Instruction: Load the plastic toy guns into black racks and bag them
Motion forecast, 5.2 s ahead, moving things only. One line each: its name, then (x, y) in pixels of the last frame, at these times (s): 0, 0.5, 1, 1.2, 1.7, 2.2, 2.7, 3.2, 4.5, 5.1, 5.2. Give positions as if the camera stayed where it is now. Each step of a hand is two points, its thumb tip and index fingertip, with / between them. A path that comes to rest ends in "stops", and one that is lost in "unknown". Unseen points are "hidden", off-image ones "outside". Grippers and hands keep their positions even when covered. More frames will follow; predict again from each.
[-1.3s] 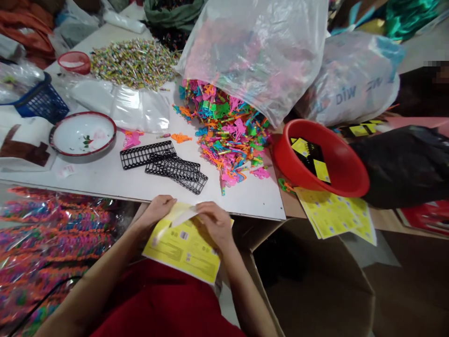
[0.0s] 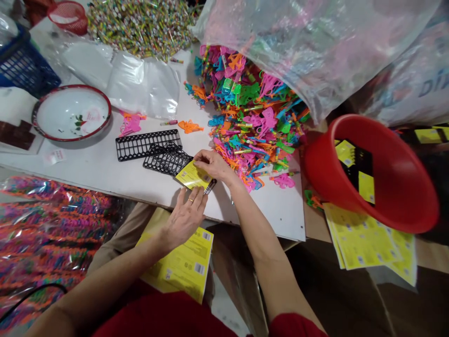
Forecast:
yellow sticker sheet: (179, 257) (179, 257) (179, 257) (179, 257) (179, 257) (179, 257) (178, 260) (173, 264) (153, 293) stops
black plastic rack: (188, 171) (189, 171) (189, 157) (190, 163) (189, 174) (201, 184) (393, 188) hidden hidden hidden hidden
black plastic rack: (160, 161) (160, 161) (160, 161) (160, 161) (160, 161) (160, 161) (160, 161) (160, 161) (187, 151) (192, 182) (192, 182)
yellow label sticker: (193, 176) (193, 176) (194, 170) (192, 173) (188, 186) (198, 198) hidden hidden hidden hidden hidden
yellow label sticker: hidden hidden hidden hidden hidden hidden hidden hidden (211, 231) (206, 206) (204, 202)
left hand: (204, 212)/(207, 194) (201, 211)/(207, 196) (200, 209)/(204, 193) (187, 179)/(181, 163) (180, 169)/(177, 158) (193, 189)/(192, 179) (183, 229)/(187, 224) (184, 227)/(184, 226) (188, 163)/(198, 161) (181, 168)/(182, 159) (173, 169)/(175, 158)
right hand: (195, 163)/(194, 163) (194, 162)/(193, 162) (205, 155)/(202, 150) (204, 156)/(201, 153) (193, 173)/(199, 162) (212, 198)/(209, 186) (212, 228)/(211, 218) (195, 232)/(191, 221) (226, 224)/(224, 221) (221, 196)/(221, 194) (217, 191)/(217, 189)

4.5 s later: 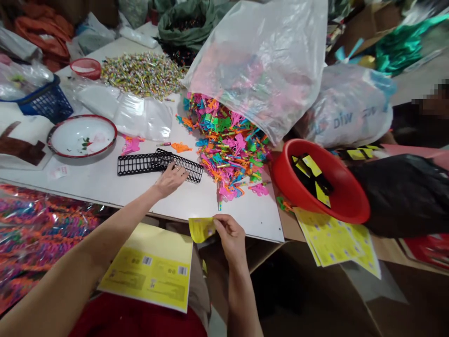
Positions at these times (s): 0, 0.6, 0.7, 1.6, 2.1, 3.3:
black plastic rack: (180, 166) (185, 190) (185, 190) (184, 191) (186, 193) (215, 222)
yellow label sticker: (202, 229) (198, 210) (196, 208) (184, 201) (185, 203) (211, 237)
left hand: (182, 175)/(189, 175) (176, 179)/(176, 172) (169, 180)/(171, 171) (182, 226)/(184, 212) (178, 231)/(182, 213) (201, 242)/(209, 213)
right hand: (214, 221)/(213, 221) (209, 200)/(209, 199) (206, 197)/(206, 196) (194, 190)/(193, 189) (201, 189)/(200, 184) (234, 216)/(215, 216)

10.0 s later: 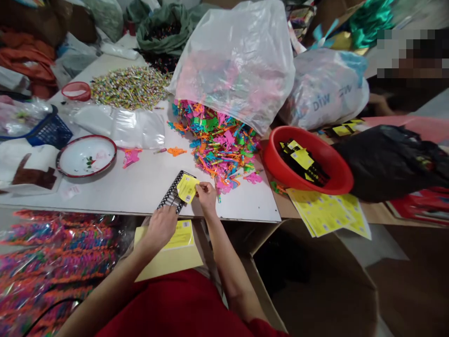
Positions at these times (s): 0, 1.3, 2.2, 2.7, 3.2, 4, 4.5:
yellow sticker sheet: (170, 250) (170, 250) (178, 241) (176, 262) (162, 266) (177, 259) (178, 269)
black plastic rack: (173, 195) (175, 196) (301, 153) stops
yellow label sticker: (187, 188) (179, 187) (290, 150) stops
yellow label sticker: (180, 234) (180, 234) (180, 234) (180, 234) (180, 234) (184, 243) (187, 250)
left hand: (174, 211)/(174, 208) (181, 206)/(181, 192) (177, 247)/(180, 233) (171, 256)/(170, 227) (169, 240)/(161, 237) (173, 234)/(170, 238) (176, 235)/(173, 242)
right hand: (197, 184)/(198, 185) (196, 177)/(196, 175) (314, 239)/(317, 239) unknown

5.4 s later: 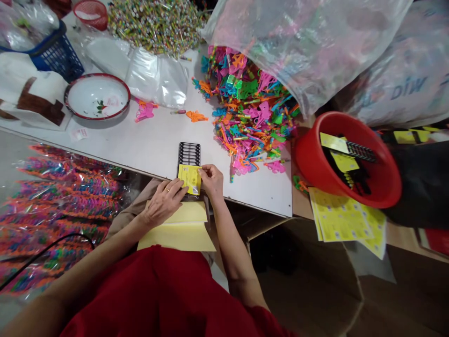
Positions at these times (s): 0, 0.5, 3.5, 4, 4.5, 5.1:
yellow sticker sheet: (179, 229) (179, 229) (180, 225) (180, 224) (171, 224) (174, 225)
black plastic rack: (189, 170) (189, 169) hidden hidden (369, 155) (369, 155)
yellow label sticker: (189, 179) (187, 179) hidden hidden (363, 142) (363, 142)
right hand: (200, 168)/(200, 169) (198, 167)/(198, 168) (183, 200)/(185, 194) (172, 222)/(171, 215) (179, 214)/(176, 208) (191, 244)/(186, 230)

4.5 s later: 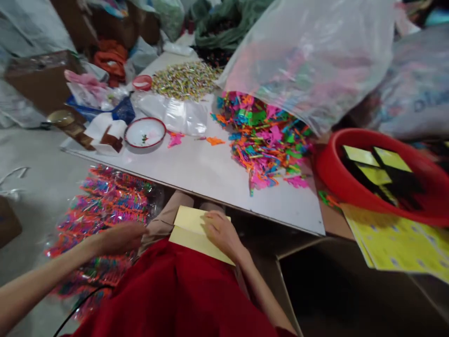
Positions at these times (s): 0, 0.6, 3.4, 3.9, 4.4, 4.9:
bunch of black plastic racks: hidden hidden hidden hidden (444, 297) (210, 171)
yellow sticker sheet: hidden hidden (187, 227) (207, 235) (204, 235) (201, 234)
left hand: (149, 231)/(155, 229) (182, 227)/(191, 223) (197, 216)/(183, 212) (208, 224)/(199, 228) unknown
right hand: (207, 225)/(203, 219) (219, 255)/(213, 241) (278, 288)/(280, 282) (301, 295)/(300, 286) (411, 305)/(410, 281) (233, 155)/(234, 159)

